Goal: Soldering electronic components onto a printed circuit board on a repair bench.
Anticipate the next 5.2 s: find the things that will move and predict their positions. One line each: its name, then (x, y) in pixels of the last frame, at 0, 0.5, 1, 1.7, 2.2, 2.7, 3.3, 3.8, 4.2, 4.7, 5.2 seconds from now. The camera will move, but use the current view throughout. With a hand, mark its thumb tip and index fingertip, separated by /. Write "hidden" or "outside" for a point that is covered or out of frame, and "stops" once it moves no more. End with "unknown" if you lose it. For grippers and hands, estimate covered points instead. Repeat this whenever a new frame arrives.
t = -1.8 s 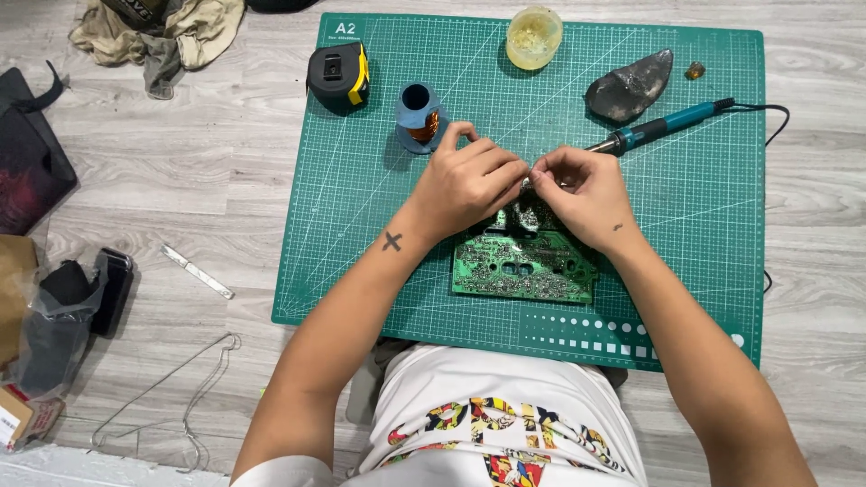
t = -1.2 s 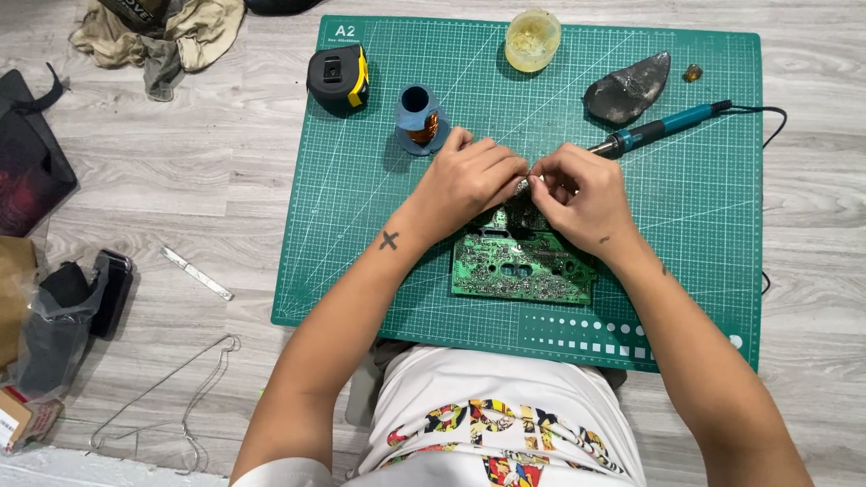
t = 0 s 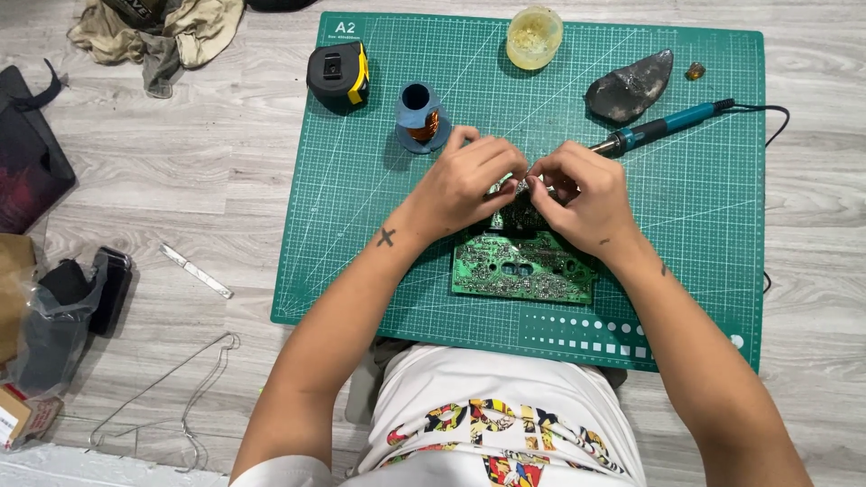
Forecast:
left hand: (520, 180)/(523, 178) (522, 179)/(521, 173) (519, 171)/(529, 172) (520, 178)/(534, 163) (520, 185)/(530, 168) (516, 187)/(521, 168) (517, 180)/(530, 169) (516, 177)/(535, 176) (521, 177)/(544, 174) (525, 178)/(543, 170) (523, 183)/(542, 154)
right hand: (530, 174)/(533, 175) (532, 173)/(533, 174) (532, 175)/(532, 177) (531, 176)/(534, 179) (532, 181)/(532, 180) (532, 180)/(532, 178) (536, 175)/(532, 177) (540, 180)/(530, 193) (532, 176)/(531, 192) (538, 185)/(533, 188) (531, 181)/(532, 180)

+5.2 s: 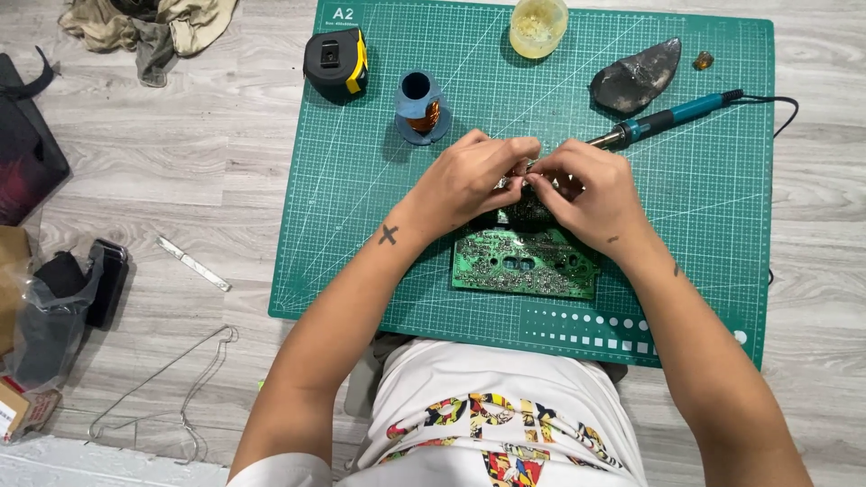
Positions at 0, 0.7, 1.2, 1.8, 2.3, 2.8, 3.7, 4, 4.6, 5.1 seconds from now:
small electronic component with thin wire leads: (525, 176) (520, 186) (524, 182) (528, 180) (521, 183) (526, 182) (522, 190) (521, 194) (519, 189) (532, 173)
left hand: (523, 177)/(544, 148) (514, 194)/(524, 151) (514, 186)/(529, 141) (519, 181)/(539, 138) (513, 189)/(531, 148) (521, 184)/(542, 168) (523, 190)/(546, 172) (515, 197)/(537, 173) (512, 200)/(522, 143) (525, 179)/(532, 171)
right hand: (532, 175)/(533, 175) (526, 186)/(531, 192) (532, 175)/(534, 177) (533, 174)/(533, 176) (534, 180)/(533, 181) (539, 172)/(532, 193) (532, 194)/(537, 200) (526, 199)/(528, 197) (527, 187)/(528, 184) (541, 176)/(540, 172)

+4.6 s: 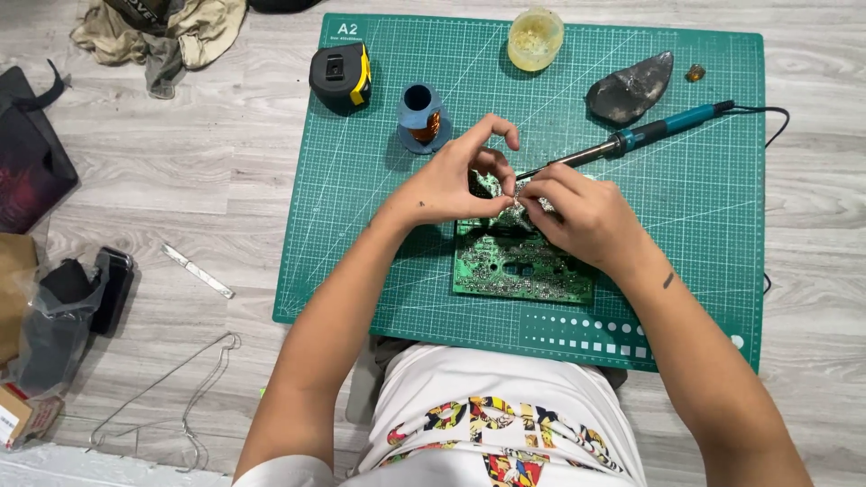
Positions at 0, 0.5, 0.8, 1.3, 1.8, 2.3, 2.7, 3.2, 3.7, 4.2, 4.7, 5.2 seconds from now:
small electronic component with thin wire leads: (516, 198) (528, 183) (527, 186) (525, 187) (527, 190) stops
left hand: (508, 209)/(518, 154) (521, 188)/(527, 181) (525, 190)/(530, 186) (523, 190)/(520, 195) (523, 191)/(525, 192) (525, 197)/(527, 191) (524, 195)/(534, 184) (525, 194)/(540, 175) (523, 194)/(549, 168) stops
right hand: (523, 196)/(524, 193) (536, 186)/(536, 182) (535, 187)/(533, 187) (531, 194)/(533, 190) (532, 193)/(535, 191) (533, 194)/(536, 191) (536, 192)/(538, 191) (537, 193)/(539, 194) (537, 193)/(539, 191) (537, 198)/(539, 191) (537, 194)/(543, 194) (536, 195)/(546, 194)

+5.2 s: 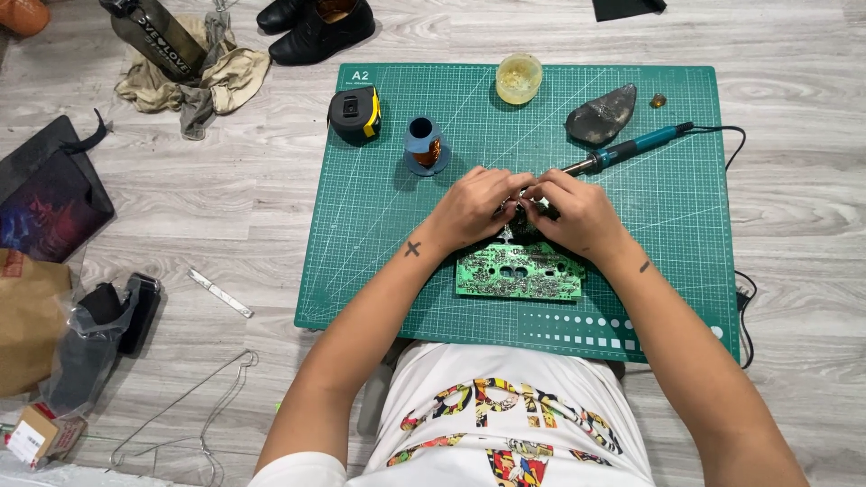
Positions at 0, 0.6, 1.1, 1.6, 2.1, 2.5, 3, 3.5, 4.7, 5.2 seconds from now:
left hand: (515, 202)/(536, 178) (511, 201)/(541, 176) (516, 197)/(541, 173) (514, 199)/(539, 170) (513, 200)/(540, 167) (513, 209)/(538, 165) (504, 217)/(528, 154) (506, 211)/(521, 131) (505, 200)/(517, 186) (516, 195)/(512, 192)
right hand: (526, 203)/(534, 201) (526, 200)/(538, 203) (526, 201)/(538, 201) (529, 201)/(532, 200) (527, 200)/(532, 201) (522, 205)/(525, 203) (519, 209)/(512, 208) (517, 205)/(516, 202) (525, 198)/(523, 199) (528, 197)/(523, 196)

